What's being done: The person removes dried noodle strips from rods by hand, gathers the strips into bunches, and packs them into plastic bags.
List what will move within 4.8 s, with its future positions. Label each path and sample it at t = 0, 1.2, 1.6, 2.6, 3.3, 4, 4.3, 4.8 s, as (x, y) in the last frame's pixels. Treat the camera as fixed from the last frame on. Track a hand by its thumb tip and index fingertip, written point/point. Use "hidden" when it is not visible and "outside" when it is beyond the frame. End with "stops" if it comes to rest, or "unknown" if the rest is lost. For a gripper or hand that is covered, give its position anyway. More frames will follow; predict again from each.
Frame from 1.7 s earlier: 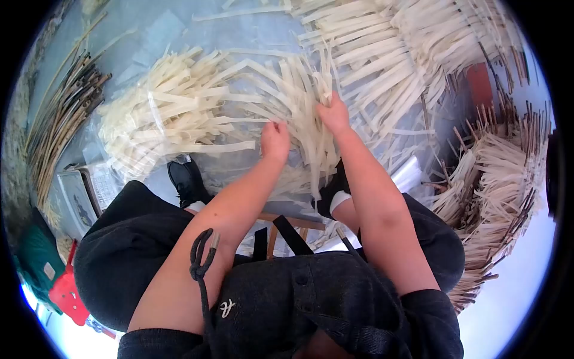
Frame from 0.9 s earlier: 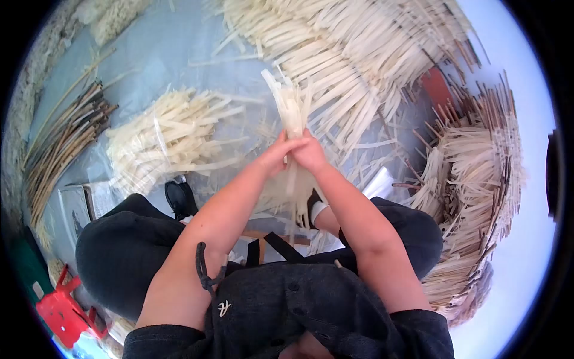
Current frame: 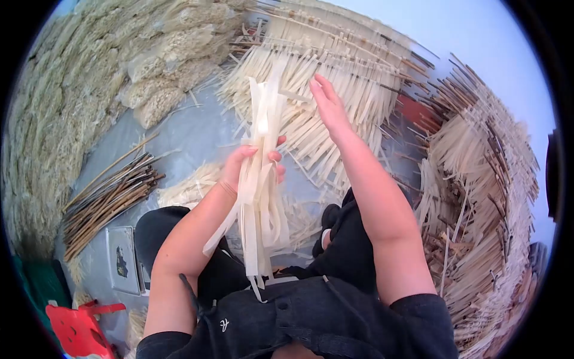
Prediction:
small bunch of dried noodle strips: (262, 171) (262, 179) (279, 185) (274, 184) (279, 190) (265, 185) (252, 160) (241, 138)
left hand: (252, 149)/(285, 139) (257, 148)/(271, 144) (283, 156)/(294, 158) (263, 139)/(289, 139) (281, 145)/(297, 151) (262, 134)/(273, 136) (246, 120)/(249, 118) (250, 123)/(247, 118)
right hand: (314, 83)/(314, 80) (274, 149)/(277, 152) (282, 96)/(280, 96) (284, 107)/(274, 109) (276, 114)/(272, 95) (275, 95)/(283, 90) (236, 160)/(241, 138) (243, 166)/(253, 125)

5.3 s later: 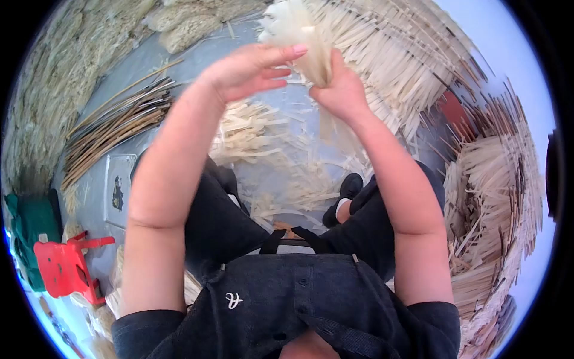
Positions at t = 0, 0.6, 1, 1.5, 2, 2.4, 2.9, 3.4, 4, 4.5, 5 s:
small bunch of dried noodle strips: (314, 63) (242, 90) (228, 123) (233, 127) (217, 124) (207, 129) hidden hidden hidden hidden hidden
clear plastic bag of noodle strips: (235, 133) (202, 124) (197, 131) (193, 125) (191, 128) (189, 131) (203, 130) (210, 133) (212, 131) (219, 126) (214, 125)
left hand: (297, 48)/(296, 55) (224, 128)/(215, 129) (197, 133)/(197, 130) (207, 122)/(205, 123) (223, 118)/(220, 117) (226, 124)/(226, 121) (222, 124)/(221, 123) (169, 134)/(169, 133) (164, 139)/(164, 142) (200, 124)/(198, 116) (229, 125)/(228, 127)
right hand: (317, 90)/(331, 53) (259, 107)/(257, 86) (245, 126)/(236, 112) (251, 125)/(243, 117) (233, 122)/(227, 115) (227, 138)/(223, 129) (265, 92)/(276, 81) (256, 89)/(269, 84) (252, 92)/(260, 91) (298, 161)/(303, 162) (268, 106)/(263, 103)

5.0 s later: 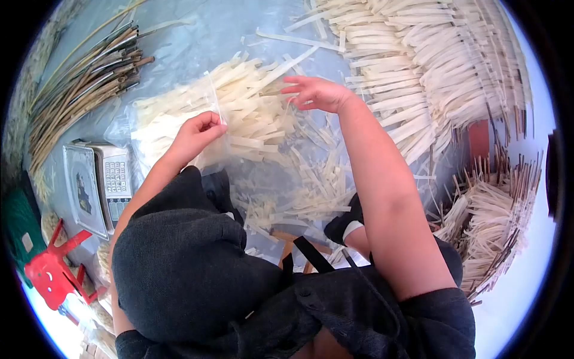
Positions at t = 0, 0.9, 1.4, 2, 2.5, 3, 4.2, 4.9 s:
clear plastic bag of noodle strips: (199, 117) (211, 115) (215, 122) stops
long brown wooden rod: hidden hidden (470, 54) (470, 54) (470, 54) (472, 86) (473, 118) (460, 130)
large bunch of folded noodle strips: hidden hidden (437, 48) (437, 48) (433, 46) (436, 76) (457, 117) (437, 136)
left hand: (224, 128)/(222, 129) (222, 133)/(224, 130) (357, 195)/(359, 163) (391, 199)/(384, 183) (364, 162)/(358, 154) (376, 151)/(366, 142) (459, 110)/(464, 109) (386, 24)/(410, 11)
right hand: (295, 99)/(284, 84) (313, 109)/(316, 96) (440, 174)/(440, 168) (439, 142)/(443, 144) (434, 65)/(426, 71) (410, 101)/(403, 97) (458, 188)/(469, 176) (449, 199)/(455, 189)

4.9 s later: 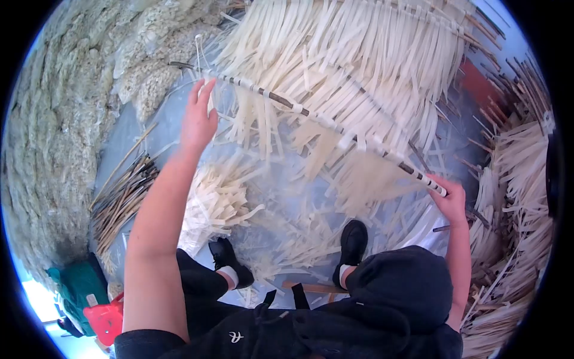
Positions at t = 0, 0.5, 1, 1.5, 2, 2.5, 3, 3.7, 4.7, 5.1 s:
long brown wooden rod: (323, 121) (311, 131) (307, 156) (302, 161) (308, 138) (310, 145) (316, 159) (369, 213) (404, 219) (443, 223)
large bunch of folded noodle strips: (318, 144) (314, 154) (314, 176) (292, 182) (291, 177) (277, 165) (261, 150) (270, 156) (279, 167) (285, 162)
left hand: (211, 107)/(214, 85) (204, 107)/(211, 88) (205, 142)/(209, 125) (171, 147)/(181, 136) (251, 113)/(253, 98) (351, 178)/(355, 159) (320, 163)/(321, 156) (318, 181)/(319, 175) (319, 173)/(326, 171) (322, 180)/(328, 177)
right hand: (432, 191)/(432, 174) (433, 180)/(424, 155) (410, 180)/(404, 158) (386, 193)/(383, 170) (362, 171)/(367, 166) (346, 176)/(350, 169) (369, 193)/(380, 197) (444, 299)/(446, 288) (456, 284)/(464, 275) (504, 307)/(512, 298)

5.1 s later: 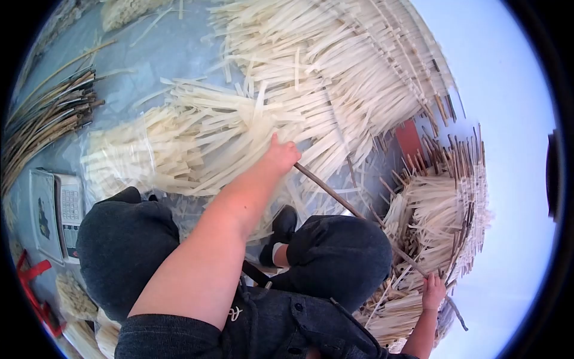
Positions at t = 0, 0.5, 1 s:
long brown wooden rod: (368, 222) (409, 182) (172, 61)
large bunch of folded noodle strips: (240, 135) (236, 146) (236, 146)
left hand: (290, 161)/(294, 160) (353, 186)/(348, 178) (153, 26)/(194, 55)
right hand: (425, 281)/(431, 275) (454, 272)/(458, 267) (409, 192)/(417, 177)

